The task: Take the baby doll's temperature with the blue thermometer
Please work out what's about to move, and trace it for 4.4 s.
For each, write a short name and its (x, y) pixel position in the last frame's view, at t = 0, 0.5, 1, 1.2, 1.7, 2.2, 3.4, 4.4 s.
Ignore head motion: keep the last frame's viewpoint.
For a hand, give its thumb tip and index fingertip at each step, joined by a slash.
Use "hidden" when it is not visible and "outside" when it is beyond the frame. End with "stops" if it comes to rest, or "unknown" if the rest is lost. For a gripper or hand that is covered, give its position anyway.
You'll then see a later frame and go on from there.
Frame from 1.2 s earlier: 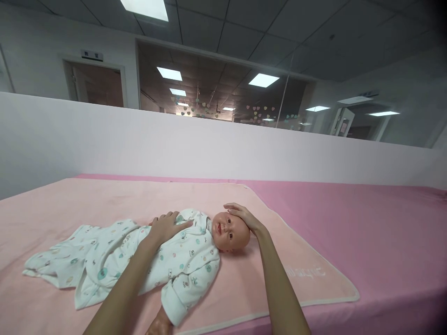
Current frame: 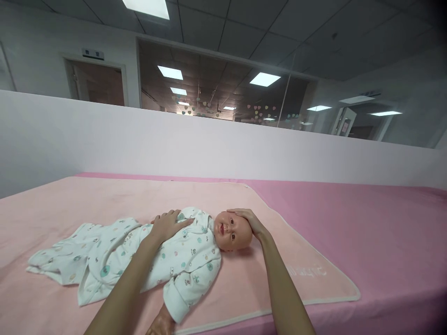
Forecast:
left hand: (191, 220)/(182, 213) (192, 219)/(182, 213) (192, 220)/(182, 213) (191, 220)/(182, 213) (191, 220)/(182, 213) (191, 219)/(182, 213) (191, 219)/(182, 213) (196, 215)/(197, 221)
right hand: (235, 212)/(228, 212) (236, 212)/(230, 202) (236, 212)/(230, 204) (236, 211)/(233, 199) (237, 210)/(234, 199) (238, 210)/(232, 201) (236, 209)/(230, 211) (228, 216)/(224, 216)

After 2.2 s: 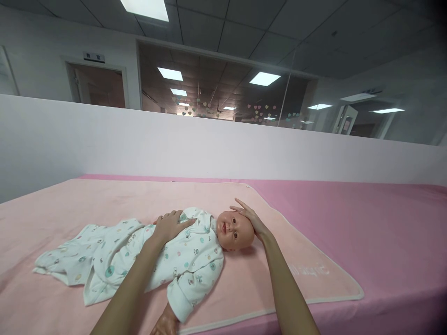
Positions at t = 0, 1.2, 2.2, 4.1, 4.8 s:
left hand: (193, 220)/(184, 214) (193, 220)/(184, 214) (198, 216)/(199, 222) (181, 201)/(181, 216) (180, 201)/(179, 216)
right hand: (239, 210)/(234, 201) (238, 209)/(231, 211) (229, 217)/(226, 216) (207, 208)/(205, 213) (205, 208)/(203, 213)

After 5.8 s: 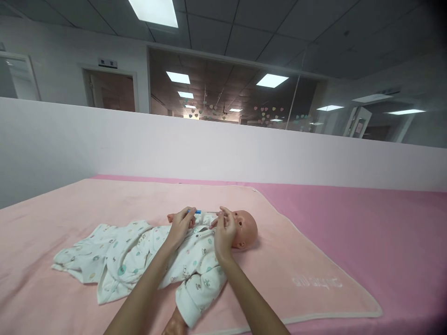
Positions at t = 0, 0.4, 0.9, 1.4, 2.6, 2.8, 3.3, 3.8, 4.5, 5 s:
blue-tipped thermometer: (208, 213) (270, 278) (261, 282) stops
left hand: (197, 209)/(197, 220) (212, 229)/(213, 226) (209, 230)/(213, 230) (208, 224)/(211, 225) (211, 231)/(219, 230) (209, 230)/(218, 229) (208, 230)/(214, 230) (206, 230)/(211, 234) (207, 232)/(211, 235) (209, 230)/(215, 223)
right hand: (225, 211)/(222, 208) (283, 292)/(284, 284) (221, 237)/(215, 232) (217, 237)/(211, 234) (215, 230)/(212, 224) (216, 232)/(212, 225) (217, 233)/(214, 225) (215, 236)/(211, 234) (212, 238)/(207, 231) (212, 237)/(207, 228)

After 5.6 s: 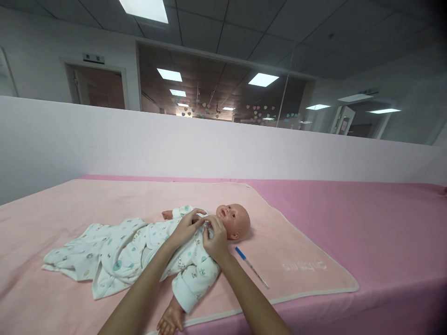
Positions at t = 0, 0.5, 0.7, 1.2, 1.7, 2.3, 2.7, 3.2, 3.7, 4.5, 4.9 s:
left hand: (206, 218)/(208, 214) (205, 232)/(210, 215) (196, 237)/(203, 217) (196, 229)/(202, 226) (192, 231)/(193, 230) (189, 232)/(194, 229) (188, 233)/(192, 229) (189, 230)/(193, 225) (189, 231)/(193, 217) (190, 232)/(193, 230) (179, 252)/(187, 225)
right hand: (208, 228)/(202, 222) (211, 226)/(204, 218) (202, 227)/(196, 222) (202, 228)/(199, 229) (202, 229)/(200, 230) (202, 229)/(199, 230) (202, 228)/(199, 229) (202, 227)/(199, 228) (201, 226)/(199, 228) (200, 227)/(197, 229) (192, 231)/(189, 227)

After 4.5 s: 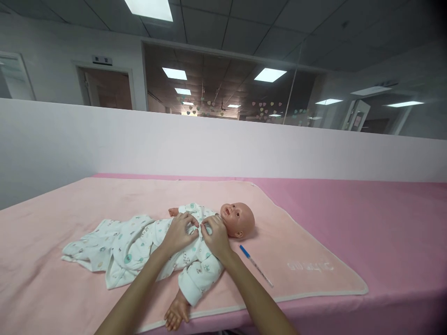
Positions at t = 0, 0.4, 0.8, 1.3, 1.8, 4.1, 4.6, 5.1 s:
left hand: (196, 230)/(198, 227) (185, 249)/(192, 223) (178, 226)/(182, 220) (176, 242)/(182, 234) (177, 237)/(183, 221) (250, 211)/(252, 210) unknown
right hand: (205, 225)/(202, 227) (198, 229)/(194, 225) (184, 233)/(183, 231) (184, 234)/(184, 233) (184, 232)/(184, 233) (179, 242)/(179, 240) (186, 236)/(181, 230) (266, 261)/(261, 262)

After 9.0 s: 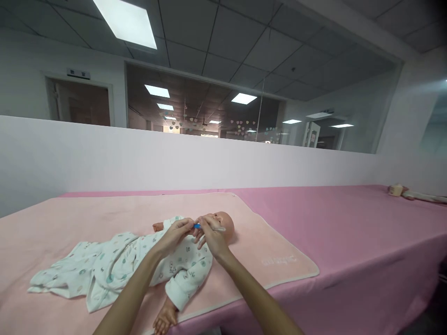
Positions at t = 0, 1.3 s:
blue-tipped thermometer: (210, 228) (208, 205)
left hand: (193, 222)/(195, 231) (178, 219)/(181, 222)
right hand: (201, 213)/(195, 221) (203, 200)/(198, 218)

